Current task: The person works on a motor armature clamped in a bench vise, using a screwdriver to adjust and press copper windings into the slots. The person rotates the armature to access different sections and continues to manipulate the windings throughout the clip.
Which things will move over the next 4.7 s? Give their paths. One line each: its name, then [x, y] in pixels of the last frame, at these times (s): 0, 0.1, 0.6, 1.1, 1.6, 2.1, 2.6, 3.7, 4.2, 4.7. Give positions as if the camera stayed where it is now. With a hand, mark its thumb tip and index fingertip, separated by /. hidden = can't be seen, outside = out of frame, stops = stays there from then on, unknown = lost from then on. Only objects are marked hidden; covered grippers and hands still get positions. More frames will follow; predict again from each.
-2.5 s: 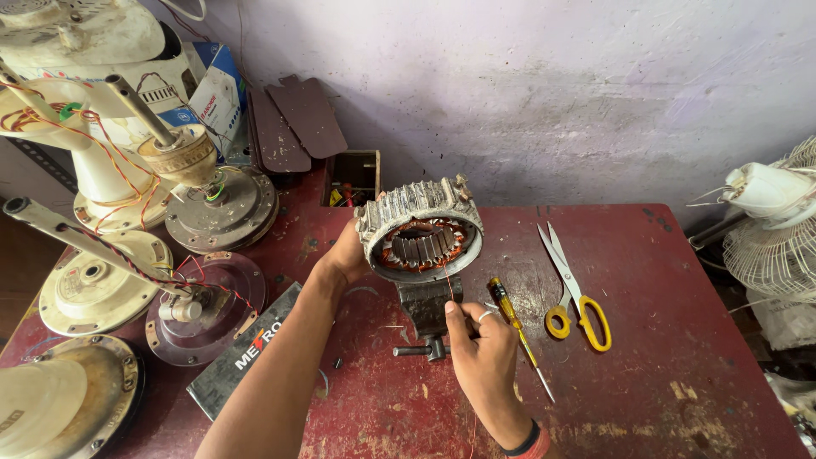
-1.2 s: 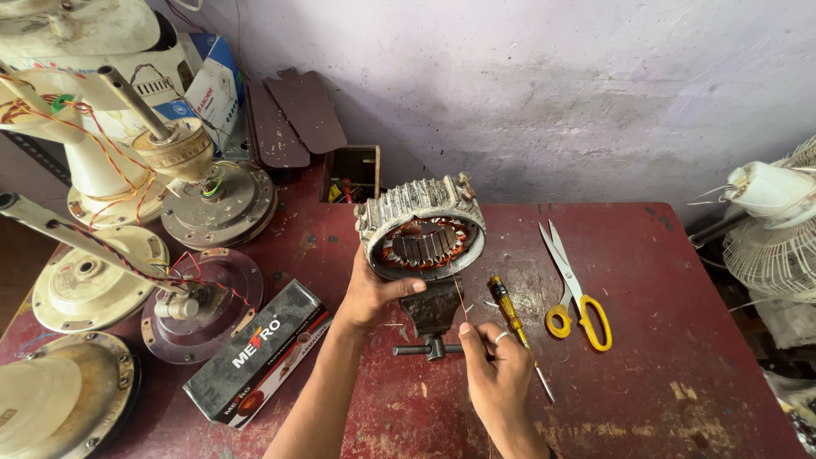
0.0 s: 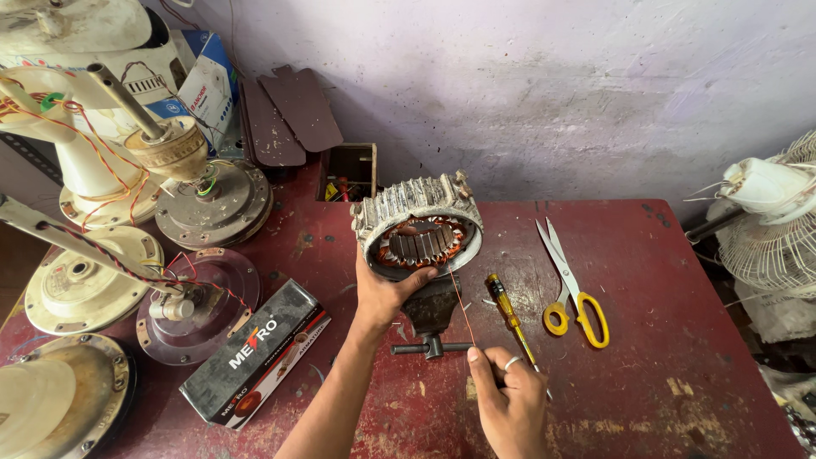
copper wire strand: [464, 315] [465, 313] [464, 313] [471, 318] [506, 417] stops
left hand: [437, 271]/[405, 232] [438, 271]/[406, 232] [439, 269]/[402, 232] [441, 270]/[405, 233] [436, 272]/[413, 227] [436, 267]/[427, 237] [435, 272]/[424, 230] [431, 273]/[420, 225] [433, 264]/[423, 232] [431, 262]/[424, 240]
right hand: [477, 353]/[475, 378] [478, 354]/[475, 378] [477, 357]/[473, 378] [471, 356]/[481, 366] [461, 268]/[476, 183] [447, 263]/[445, 212] [443, 266]/[448, 197] [446, 268]/[452, 193] [446, 263]/[445, 203] [448, 262]/[455, 208]

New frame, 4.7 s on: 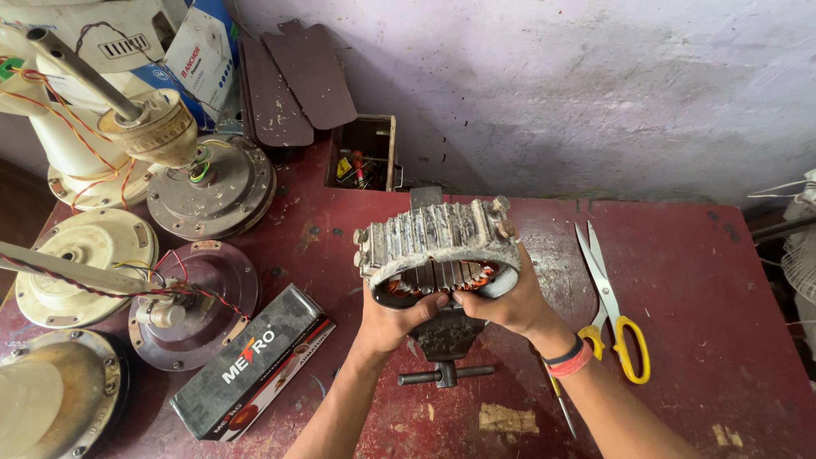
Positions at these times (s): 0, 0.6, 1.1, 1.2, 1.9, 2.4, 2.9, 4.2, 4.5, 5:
yellow-handled screwdriver: [549, 372] [549, 372] [535, 363] [524, 361] outside [512, 450] [503, 436] [486, 413] [496, 449] outside
right hand: [462, 300]/[476, 233] [474, 323]/[498, 255] [537, 412]/[542, 396] [536, 411]/[536, 400] [483, 360]/[488, 349] [467, 356]/[467, 346] [460, 345]/[461, 327] [459, 341]/[457, 321] [462, 363]/[468, 353] [470, 367]/[477, 366]

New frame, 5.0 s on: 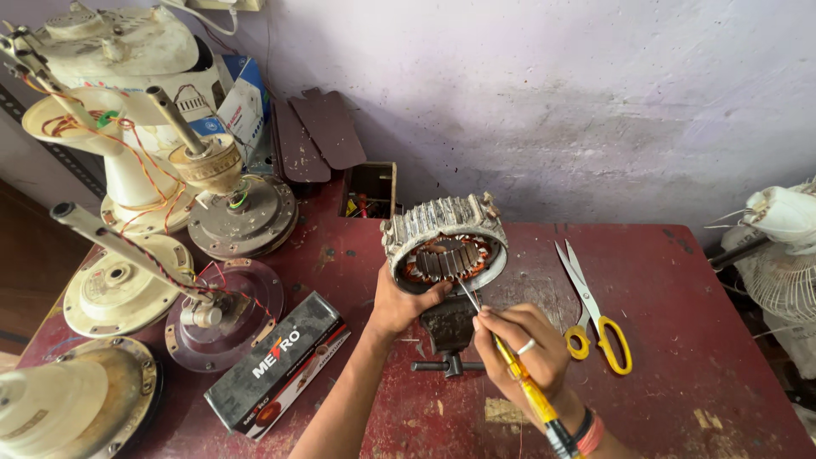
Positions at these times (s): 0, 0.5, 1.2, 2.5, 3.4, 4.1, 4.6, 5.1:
yellow-handled screwdriver: [527, 382] [502, 374] [494, 384] [545, 362] [542, 387] [507, 357] [500, 348] [506, 362]
right hand: [474, 320]/[480, 314] [458, 312]/[463, 306] [453, 313]/[461, 317] [482, 312]/[485, 307] [485, 319]/[490, 315] [464, 299]/[469, 289] [465, 295]/[469, 284] [470, 294]/[477, 286]

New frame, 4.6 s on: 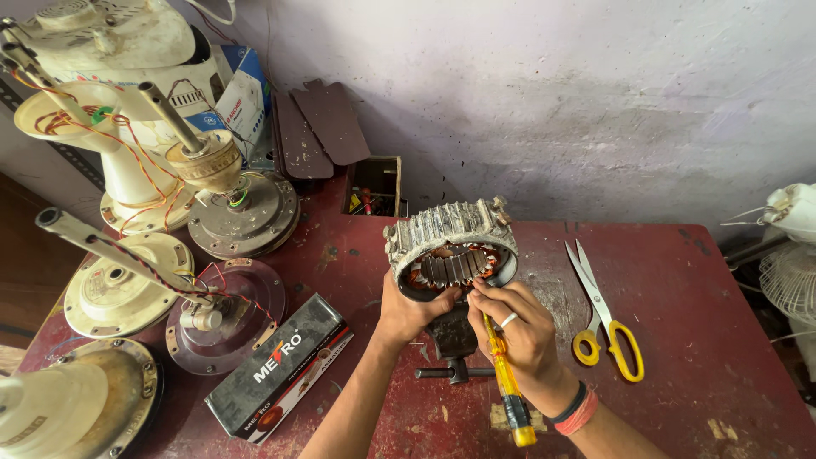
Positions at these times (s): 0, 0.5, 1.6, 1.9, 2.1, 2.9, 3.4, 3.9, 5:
yellow-handled screwdriver: [504, 366] [509, 379] [513, 383] [513, 385] [525, 405] [557, 377] [544, 386] stops
copper wire strand: hidden hidden hidden hidden hidden outside outside hidden [472, 306]
left hand: [458, 294]/[445, 259] [457, 298]/[440, 259] [461, 297]/[445, 260] [461, 298]/[446, 260] [462, 298]/[446, 262] [433, 309]/[395, 274] [488, 358]/[480, 347] [489, 363]/[509, 363] [472, 323]/[478, 336]
right hand: [468, 305]/[472, 295] [473, 305]/[480, 298] [479, 307]/[485, 310] [479, 311]/[484, 312] [485, 326]/[491, 327] [548, 383]/[562, 381] [496, 293]/[516, 210] [468, 297]/[463, 250] [464, 292]/[462, 248]

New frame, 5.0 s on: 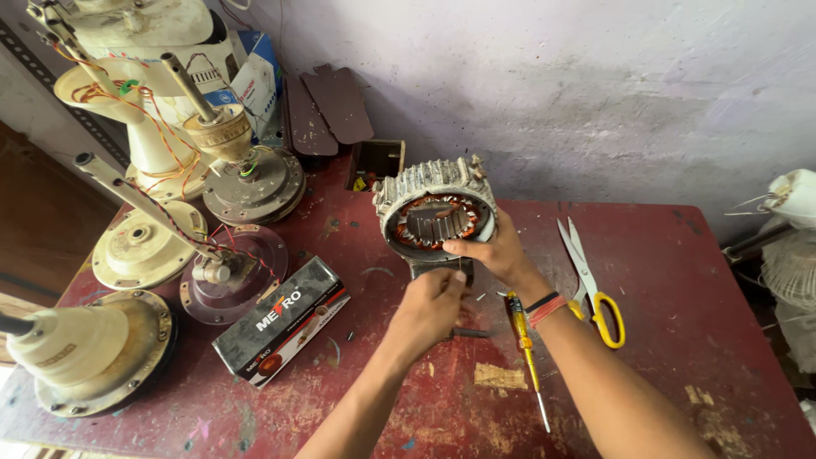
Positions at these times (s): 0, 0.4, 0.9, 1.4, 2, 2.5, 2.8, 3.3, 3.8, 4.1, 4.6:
copper wire strand: [459, 266] [439, 277] [408, 298] [454, 265] [373, 352] [427, 355] [442, 271] [339, 370] [397, 374] [445, 270] [365, 363]
left hand: [455, 276]/[462, 291] [418, 306]/[436, 310] [312, 346]/[317, 333] [444, 281]/[460, 276] [285, 437]/[295, 440] [447, 271]/[456, 279] [424, 295]/[442, 304] [297, 430]/[311, 418] [418, 290]/[415, 285] [435, 286]/[445, 285] [304, 420]/[311, 415]

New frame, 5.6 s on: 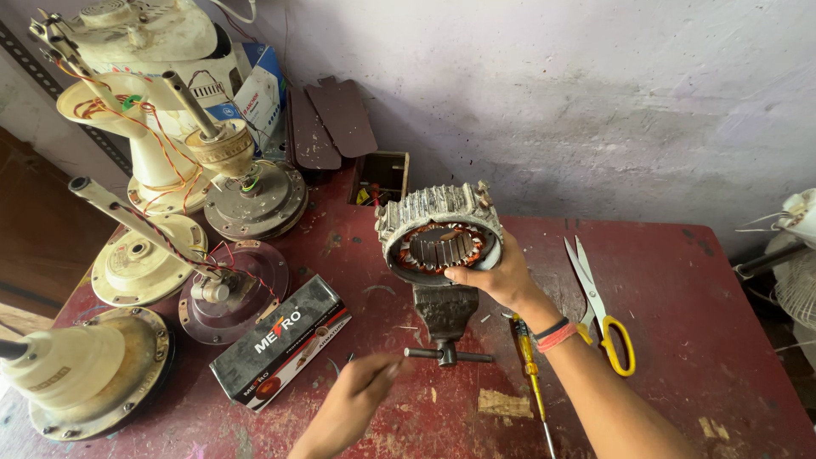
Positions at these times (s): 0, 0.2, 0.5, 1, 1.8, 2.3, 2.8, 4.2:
ribbed motor stator with copper windings: [440, 235] [440, 237] [438, 238] [442, 230] [437, 226] [436, 221] [436, 227] [449, 214]
copper wire strand: [426, 325] [380, 380] [439, 356] stops
left hand: [390, 374]/[404, 374] [333, 436]/[343, 419] [310, 427]/[302, 378] [448, 274]/[432, 232] [438, 276]/[418, 238] [439, 270]/[425, 234] [438, 276]/[417, 235] [419, 312]/[420, 241]
right hand: [449, 277]/[452, 233] [448, 280]/[453, 234] [449, 280]/[453, 234] [452, 272]/[456, 231] [454, 274]/[456, 225] [457, 264]/[457, 235] [452, 274]/[456, 236] [497, 222]/[503, 197]

